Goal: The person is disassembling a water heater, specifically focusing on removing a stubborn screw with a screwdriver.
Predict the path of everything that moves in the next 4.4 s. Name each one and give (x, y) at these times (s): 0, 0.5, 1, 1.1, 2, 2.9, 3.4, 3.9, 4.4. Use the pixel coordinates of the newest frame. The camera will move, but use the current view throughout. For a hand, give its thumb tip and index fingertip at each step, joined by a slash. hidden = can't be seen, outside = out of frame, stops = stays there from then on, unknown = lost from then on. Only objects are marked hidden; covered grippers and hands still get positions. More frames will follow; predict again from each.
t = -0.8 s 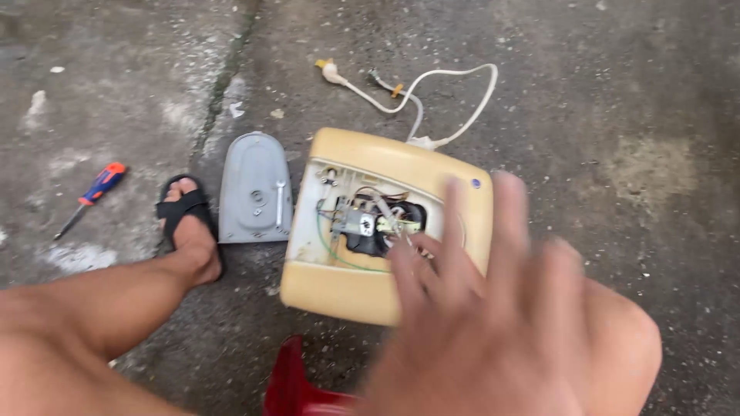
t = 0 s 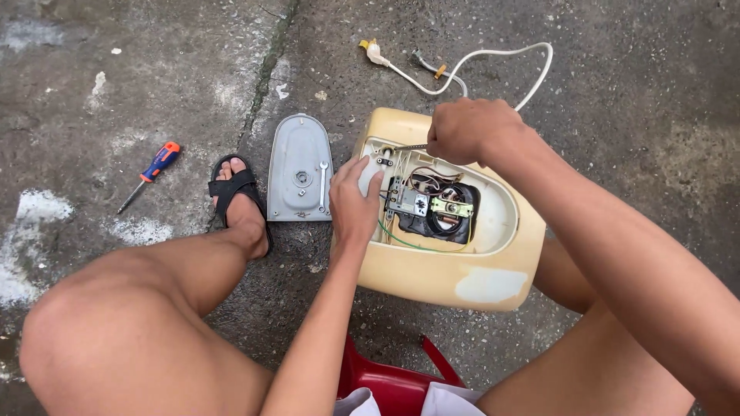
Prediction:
dark-handled screwdriver with metal cap: (432, 146) (421, 158) (424, 135) (423, 137) (402, 145) (413, 146) (403, 145) (411, 144) (409, 149)
left hand: (379, 173)/(367, 157) (369, 171)/(371, 159) (401, 167)/(392, 164) (394, 164)/(391, 166) (402, 170)/(389, 154) stops
right hand: (430, 148)/(446, 155) (418, 152)/(434, 154) (396, 146)/(402, 143) (395, 151)/(399, 142) (394, 147)/(413, 136) (420, 111)/(437, 100) (378, 117)/(427, 109) (420, 146)/(402, 105) (411, 118)/(418, 114)

